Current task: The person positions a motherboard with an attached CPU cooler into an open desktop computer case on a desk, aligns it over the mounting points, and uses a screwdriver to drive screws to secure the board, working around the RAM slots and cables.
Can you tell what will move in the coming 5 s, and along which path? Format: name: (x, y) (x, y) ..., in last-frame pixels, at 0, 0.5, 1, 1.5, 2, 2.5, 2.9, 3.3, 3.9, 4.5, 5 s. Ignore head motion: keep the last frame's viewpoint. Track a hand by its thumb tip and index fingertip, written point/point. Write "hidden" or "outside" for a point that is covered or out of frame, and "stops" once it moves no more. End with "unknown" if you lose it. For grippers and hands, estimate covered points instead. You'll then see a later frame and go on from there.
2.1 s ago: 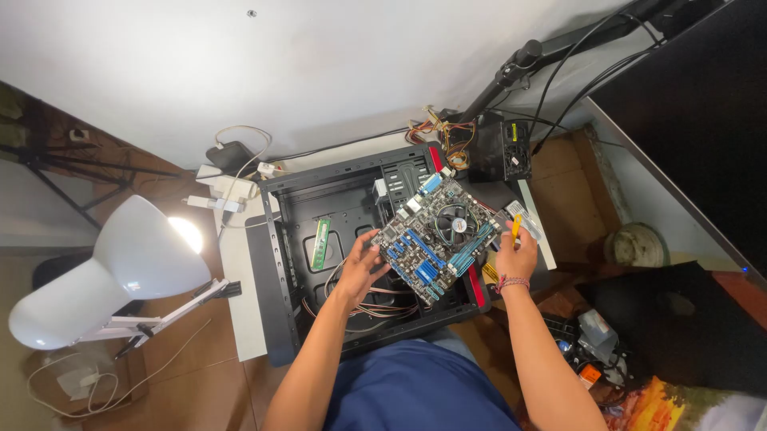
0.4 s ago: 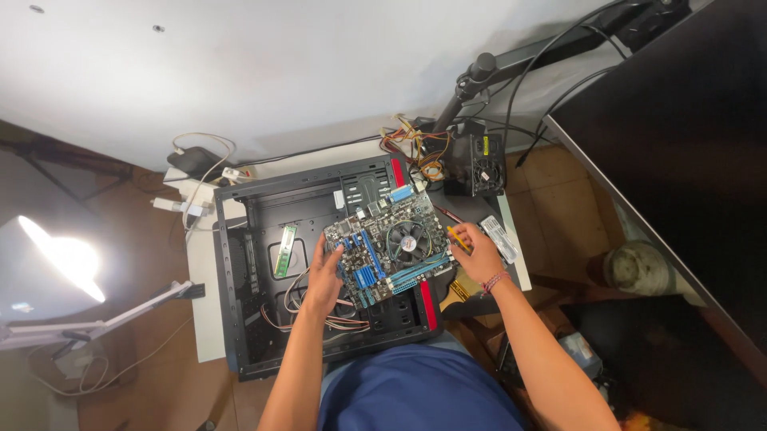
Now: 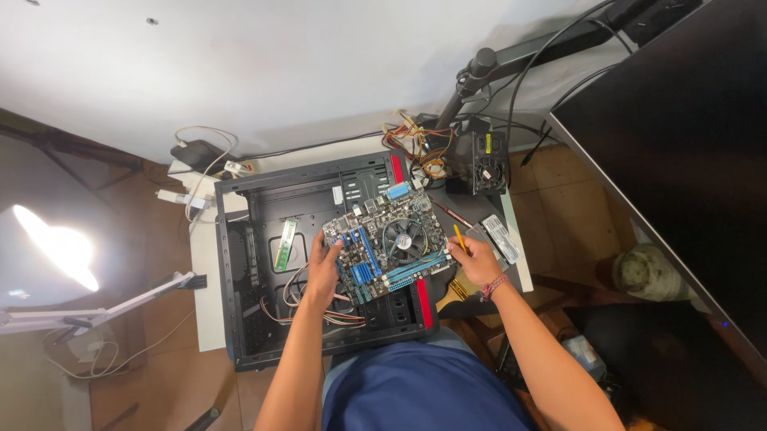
left hand: (340, 243)/(327, 228) (414, 238)/(413, 224) (454, 237)/(443, 226) (454, 234)/(438, 226) (457, 236)/(439, 232) (453, 236)/(440, 232) (455, 236)/(438, 222) (453, 236)/(436, 230) (454, 238)/(438, 219) stops

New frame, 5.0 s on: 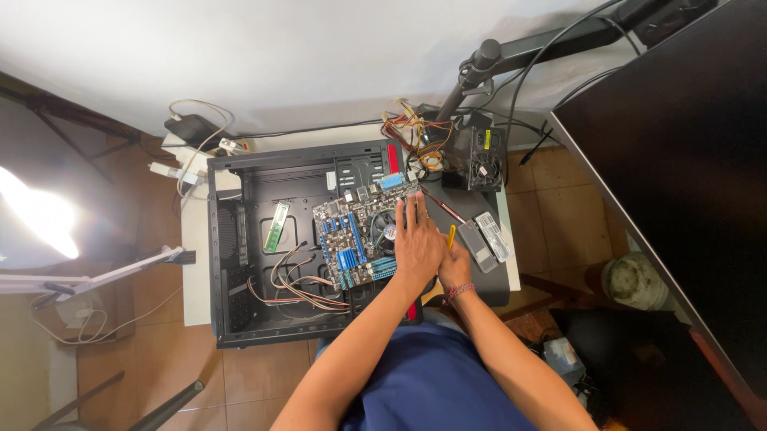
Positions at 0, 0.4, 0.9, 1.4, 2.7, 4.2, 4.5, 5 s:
left hand: (440, 234)/(423, 217) (439, 234)/(422, 220) (440, 234)/(422, 221) (435, 228)/(422, 218) (439, 227)/(428, 223) (399, 253)/(396, 204) stops

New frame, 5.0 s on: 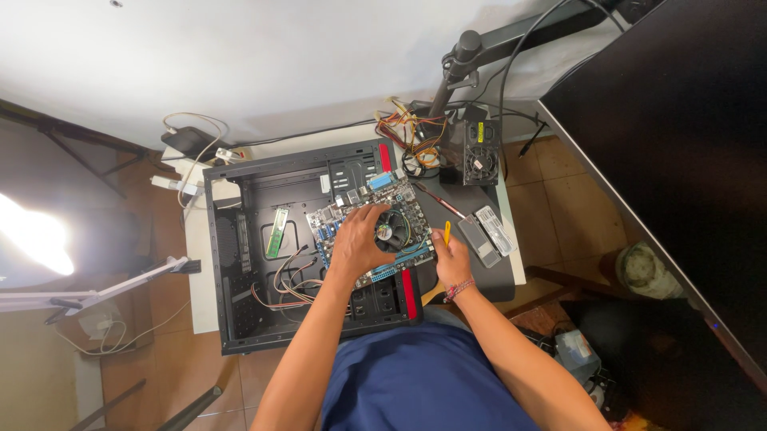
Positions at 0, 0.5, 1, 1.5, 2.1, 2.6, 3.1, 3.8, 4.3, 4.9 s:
left hand: (391, 256)/(386, 208) (395, 260)/(384, 203) (394, 258)/(384, 194) (394, 261)/(384, 193) (394, 261)/(382, 198) (392, 261)/(376, 198) (369, 272)/(352, 250) (374, 262)/(363, 259) stops
right hand: (434, 234)/(426, 234) (436, 233)/(427, 233) (436, 233)/(426, 233) (436, 232)/(427, 232) (417, 254)/(424, 236) (411, 243)/(423, 234) stops

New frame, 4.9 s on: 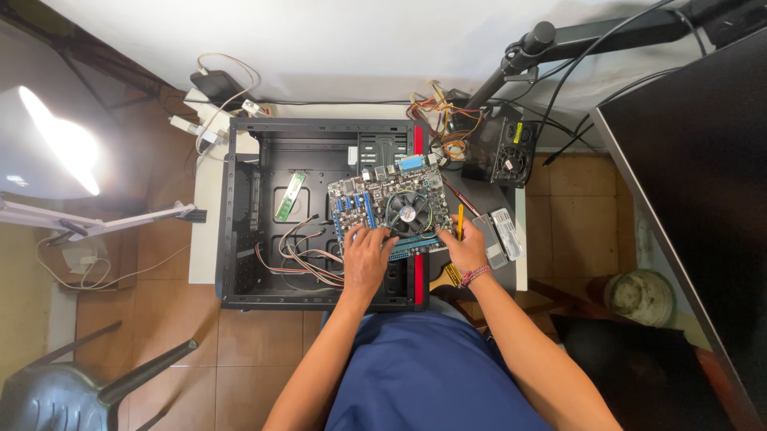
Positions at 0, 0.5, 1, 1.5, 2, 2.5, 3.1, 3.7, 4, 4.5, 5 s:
left hand: (394, 238)/(386, 233) (397, 239)/(389, 236) (404, 243)/(392, 235) (400, 237)/(389, 234) (405, 237)/(391, 235) (392, 234)/(382, 227) (377, 231)/(380, 223) (380, 230)/(388, 216) (379, 231)/(383, 222) (395, 241)/(385, 238) (396, 240)/(393, 238)

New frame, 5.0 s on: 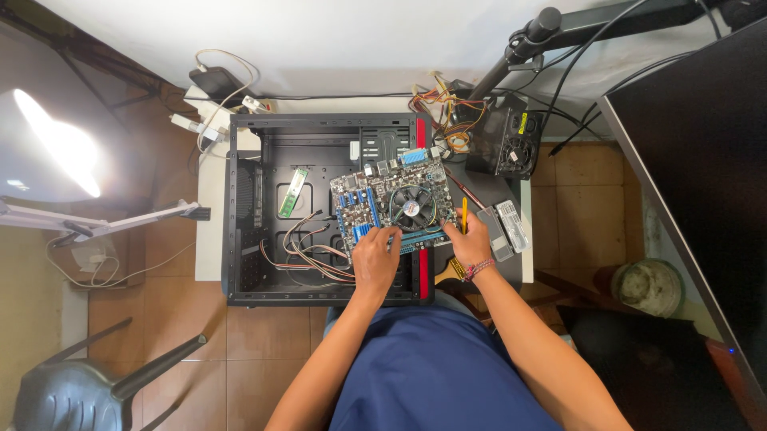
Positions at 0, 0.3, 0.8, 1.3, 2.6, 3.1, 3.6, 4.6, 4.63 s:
left hand: (398, 234)/(395, 232) (401, 234)/(393, 232) (400, 233)/(393, 230) (404, 233)/(393, 229) (403, 232)/(393, 231) (403, 230)/(393, 235) (403, 231)/(392, 233) (435, 226)/(436, 221) (434, 224)/(435, 221)

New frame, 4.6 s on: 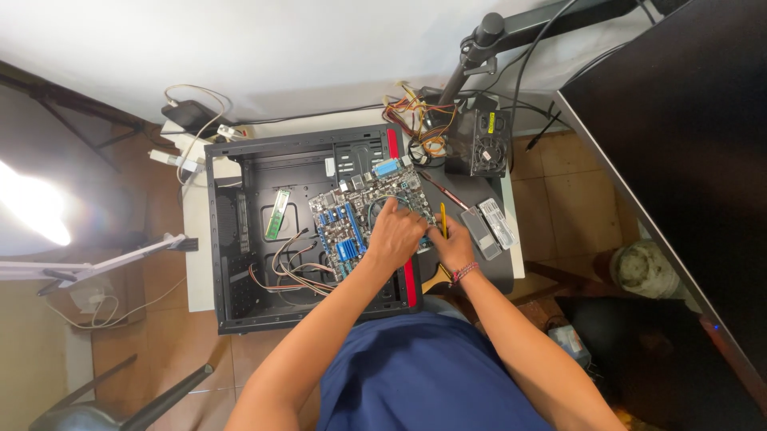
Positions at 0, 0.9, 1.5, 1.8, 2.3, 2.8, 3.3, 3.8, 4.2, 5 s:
yellow screwdriver: (443, 220) (445, 219) (445, 218) (447, 218) (441, 210) (335, 222) (316, 230) (305, 240) (304, 246) (456, 193)
left hand: (413, 233)/(413, 230) (414, 231)/(413, 230) (351, 230)/(355, 224) (303, 239)/(312, 249) (319, 234)/(307, 212) (296, 234)/(296, 214) (268, 258)/(262, 226) (262, 260)/(258, 237) (267, 255)/(255, 215) (336, 238)/(335, 216)
right hand: (428, 228)/(430, 221) (425, 228)/(437, 218) (423, 226)/(435, 215) (423, 227)/(435, 213) (415, 216)/(421, 200) (311, 235)/(312, 217) (294, 242)/(292, 227) (279, 254)/(280, 240) (270, 258)/(281, 241) (429, 197)/(428, 186)

